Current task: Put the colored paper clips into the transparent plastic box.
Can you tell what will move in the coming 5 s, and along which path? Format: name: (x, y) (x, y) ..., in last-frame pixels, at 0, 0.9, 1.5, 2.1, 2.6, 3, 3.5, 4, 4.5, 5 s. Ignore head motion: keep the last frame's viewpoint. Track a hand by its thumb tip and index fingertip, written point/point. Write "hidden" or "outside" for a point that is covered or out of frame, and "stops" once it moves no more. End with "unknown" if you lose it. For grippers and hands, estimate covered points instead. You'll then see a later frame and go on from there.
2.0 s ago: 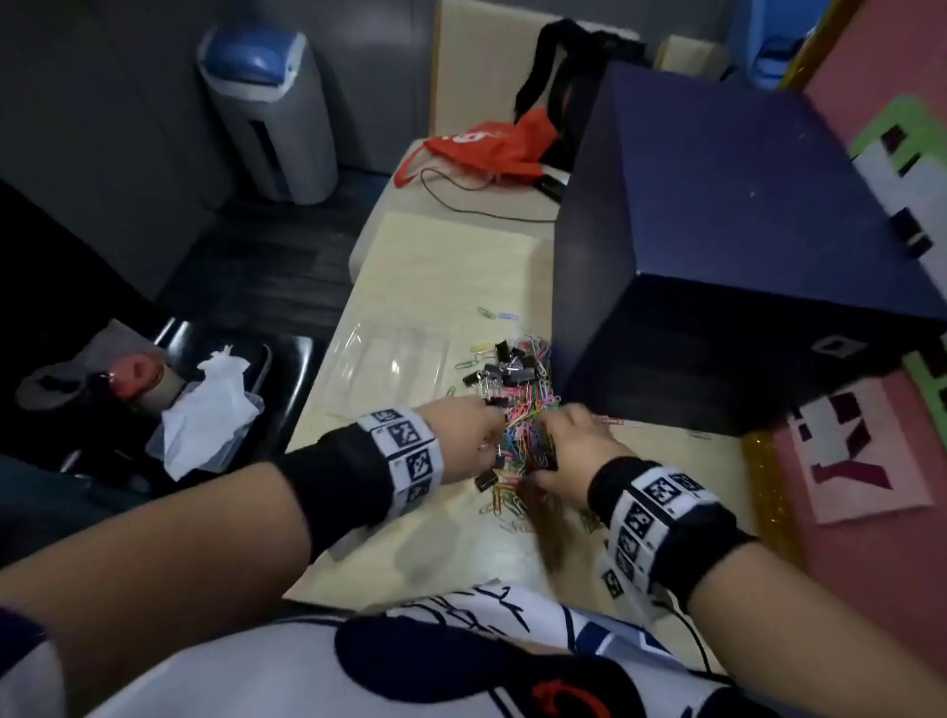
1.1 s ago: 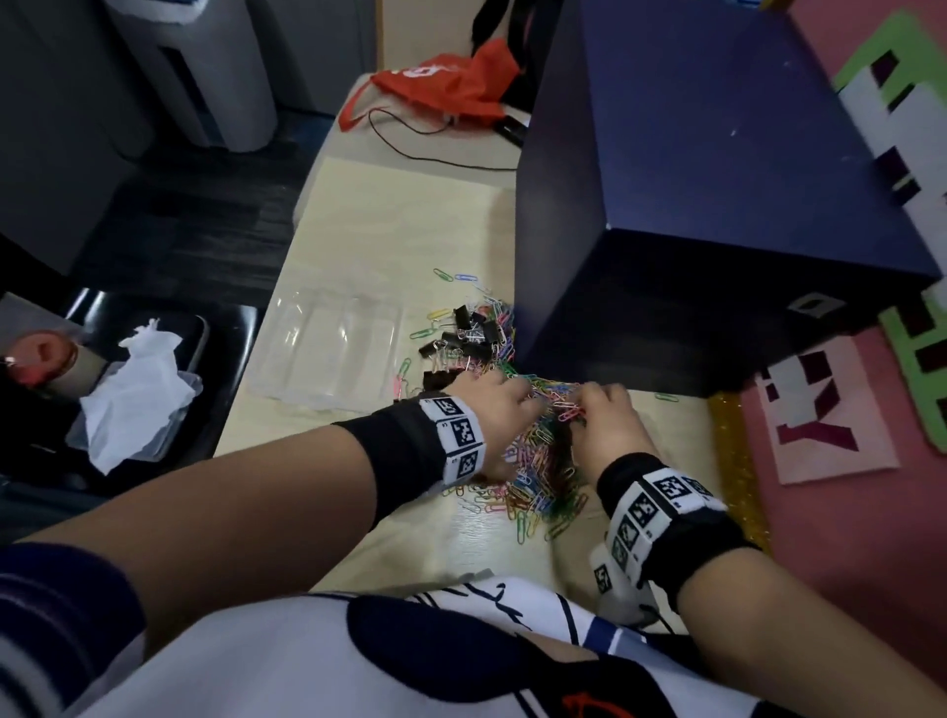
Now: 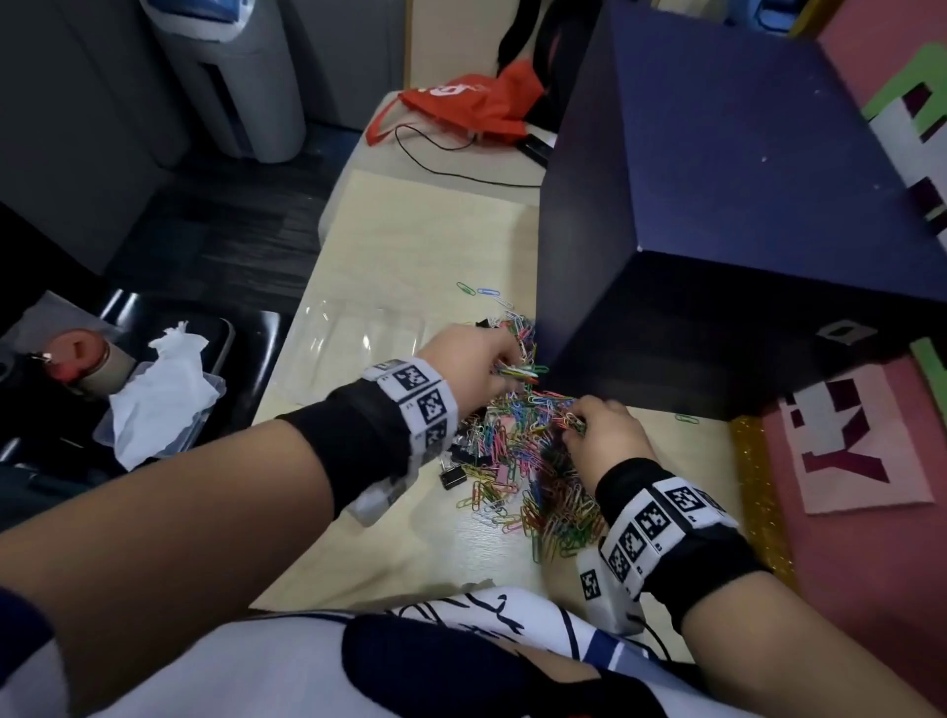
transparent plastic box: (352, 343) (351, 360) (335, 355) (361, 339) (354, 347) (367, 341) (373, 346) stops
bunch of colored paper clips: (516, 372) (252, 337) (310, 350) (310, 350) (310, 350) hidden hidden hidden hidden hidden
bunch of colored paper clips: (567, 420) (511, 393) (517, 396) (517, 396) (387, 349) hidden hidden hidden hidden hidden
bunch of colored paper clips: hidden hidden hidden hidden hidden hidden hidden (540, 414) (432, 331) (379, 353)
bunch of colored paper clips: hidden hidden hidden hidden hidden hidden hidden (560, 442) (537, 408) (415, 343)
left hand: (520, 380)/(515, 359) (308, 311)/(329, 306) (259, 336)/(286, 333) (387, 383)/(382, 377) (323, 332)/(342, 328) (369, 336)/(377, 322) (515, 502)/(559, 416) (518, 431)/(523, 416) (436, 347)/(433, 323) (370, 354)/(378, 331)
right hand: (570, 424)/(573, 403) (512, 396)/(512, 383) (515, 404)/(517, 388) (515, 401)/(515, 388) (397, 347)/(380, 339) (454, 380)/(452, 354) (544, 539)/(595, 433) (577, 454)/(573, 427) (526, 422)/(534, 395) (417, 358)/(420, 317)

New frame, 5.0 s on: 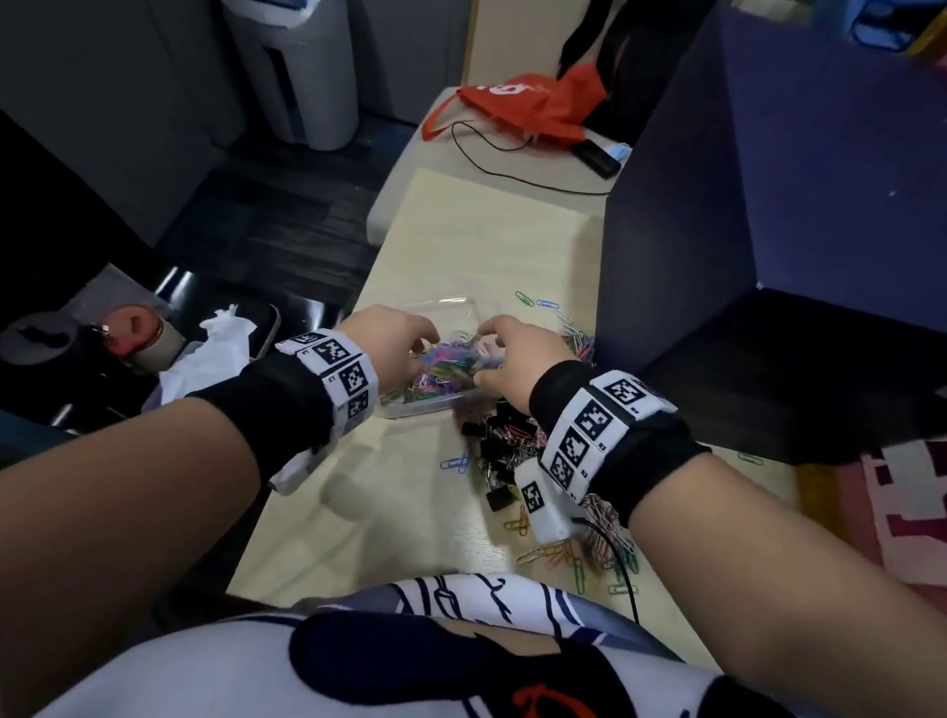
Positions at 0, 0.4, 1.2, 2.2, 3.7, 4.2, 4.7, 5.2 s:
left hand: (428, 361)/(436, 337) (506, 417)/(525, 406) (572, 472)/(590, 440) (522, 380)/(526, 373) (425, 380)/(405, 379) (404, 361)/(405, 348) (489, 428)/(482, 438) (514, 443)/(533, 419)
right hand: (478, 371)/(482, 327) (608, 461)/(595, 418) (601, 530)/(619, 482) (637, 459)/(618, 441) (581, 443)/(583, 417) (560, 431)/(561, 416) (600, 466)/(586, 445) (586, 499)/(566, 462)

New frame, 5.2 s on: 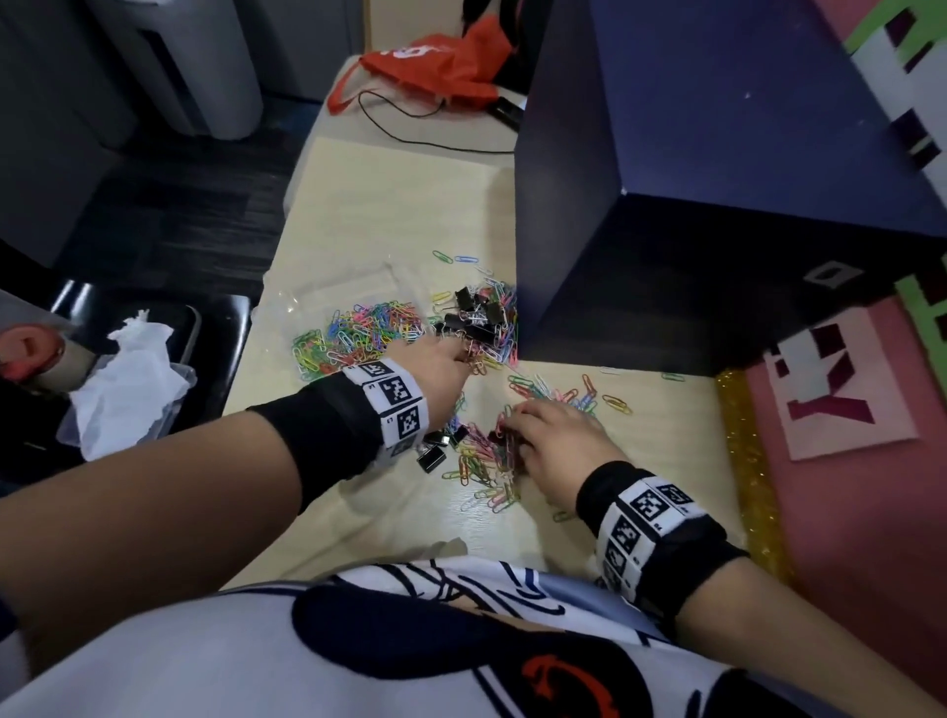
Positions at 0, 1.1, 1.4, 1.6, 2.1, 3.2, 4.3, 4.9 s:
bunch of colored paper clips: hidden hidden hidden hidden (528, 432) (545, 424) (593, 425) (513, 388)
left hand: (445, 397)/(463, 372) (519, 410)/(528, 390) (510, 414)/(523, 382) (512, 439)/(534, 402) (506, 442)/(517, 398) (512, 408)/(507, 406) (531, 422)/(538, 419) (394, 316)/(383, 311)
right hand: (522, 439)/(500, 408) (583, 411)/(581, 405) (592, 394)/(600, 372) (580, 413)/(568, 398) (530, 465)/(533, 403) (568, 429)/(556, 408) (604, 434)/(590, 415) (510, 391)/(502, 384)

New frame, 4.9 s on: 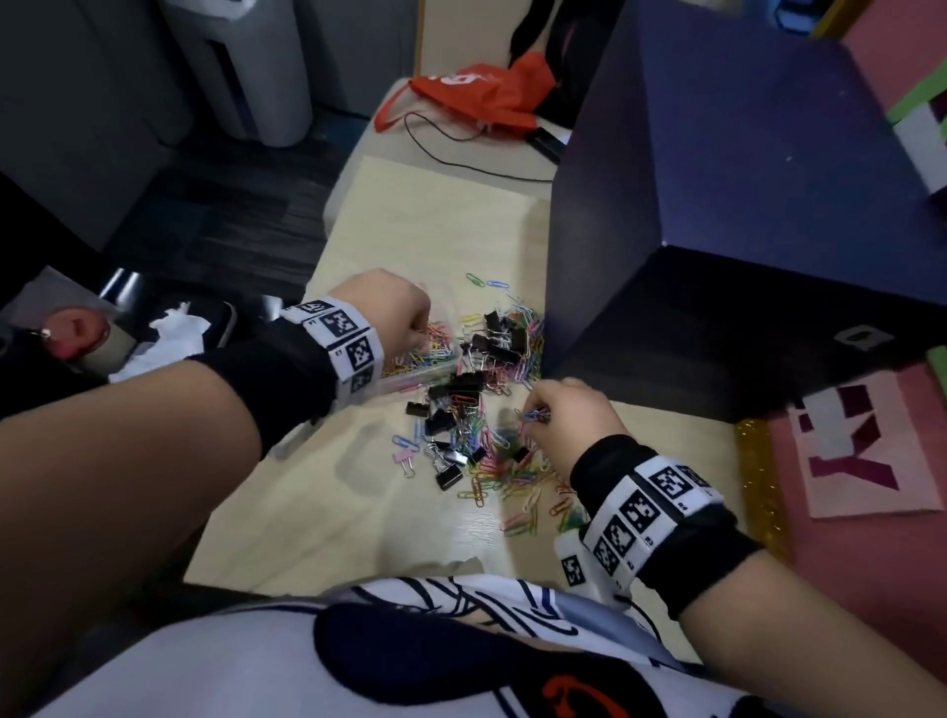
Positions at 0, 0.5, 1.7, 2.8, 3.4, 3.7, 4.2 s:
bunch of colored paper clips: (536, 416) (391, 333) hidden hidden hidden hidden hidden
bunch of colored paper clips: hidden hidden hidden hidden (551, 488) (551, 488) (497, 455)
left hand: (428, 335)/(418, 329) (367, 314)/(369, 322) (516, 447)/(530, 440) (544, 427)/(563, 401) (499, 464)/(529, 449) (468, 464)/(491, 424) (483, 468)/(475, 438)
right hand: (532, 418)/(525, 410) (396, 344)/(383, 309) (631, 500)/(606, 458) (573, 424)/(569, 423) (602, 488)/(573, 462) (588, 481)/(591, 448) (500, 460)/(506, 434)

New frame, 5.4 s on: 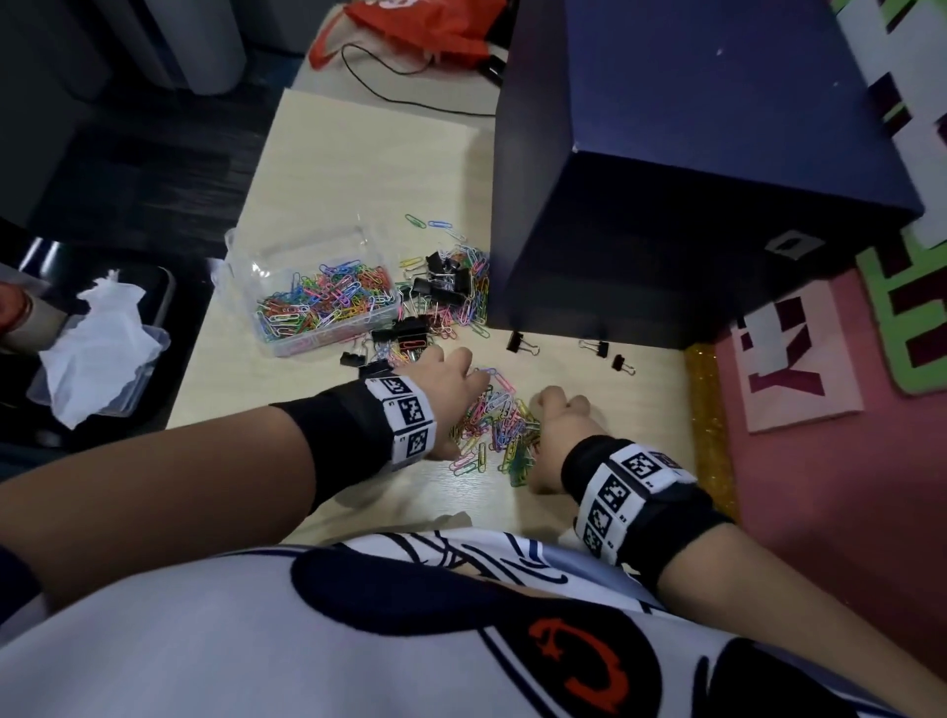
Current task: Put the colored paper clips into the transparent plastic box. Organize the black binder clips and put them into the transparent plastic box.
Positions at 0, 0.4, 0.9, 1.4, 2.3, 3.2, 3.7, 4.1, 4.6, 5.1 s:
bunch of colored paper clips: (500, 423) (479, 407) (472, 375) (324, 282) hidden hidden hidden hidden hidden hidden
black binder clip: hidden hidden (377, 427) (377, 427) (377, 427) (397, 396) (464, 373) (580, 352) stops
left hand: (454, 453)/(475, 377) (454, 413)/(464, 380) (431, 359)/(428, 336) (302, 297)/(299, 274) (331, 312)/(328, 306) (407, 413)/(410, 381) (449, 383)/(472, 360) (444, 405)/(452, 375) (417, 368)/(434, 347) (389, 385)/(408, 352)
right hand: (537, 483)/(542, 410) (500, 417)/(488, 387) (488, 383)/(485, 365) (347, 288)/(349, 260) (409, 312)/(386, 298) (470, 414)/(437, 369) (474, 377)/(477, 372) (588, 366)/(594, 354) (514, 396)/(486, 371) (441, 360)/(432, 333)

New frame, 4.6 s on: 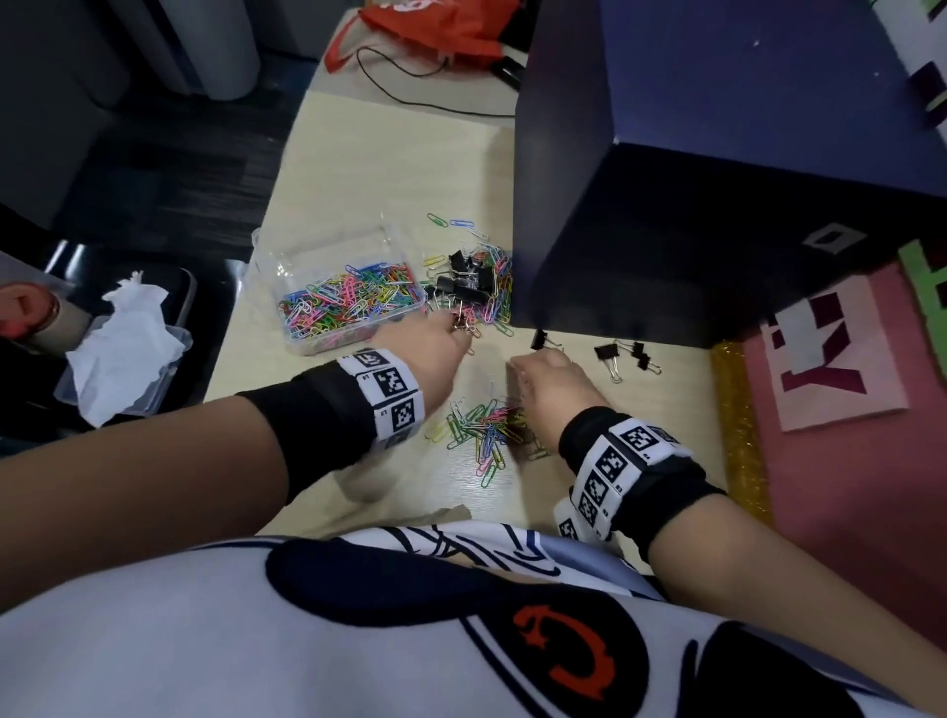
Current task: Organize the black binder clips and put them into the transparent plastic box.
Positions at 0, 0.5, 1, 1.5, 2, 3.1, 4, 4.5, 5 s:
black binder clip: hidden hidden hidden (469, 374) hidden (647, 385) stops
small black binder clip: hidden hidden hidden hidden hidden (521, 350) (611, 373) hidden hidden
left hand: (443, 366)/(459, 345) (415, 383)/(433, 351) (424, 373)/(429, 354) (428, 350)/(435, 332) (449, 338)/(462, 329) (409, 377)/(420, 350) (414, 362)/(417, 341) (455, 341)/(462, 327) (436, 361)/(453, 353)
right hand: (540, 395)/(510, 369) (467, 358)/(457, 332) (461, 365)/(448, 356) (464, 378)/(460, 342) (572, 346)/(574, 327) (535, 344)/(532, 351) (456, 365)/(442, 350) (575, 349)/(559, 347) (578, 370)/(579, 356)

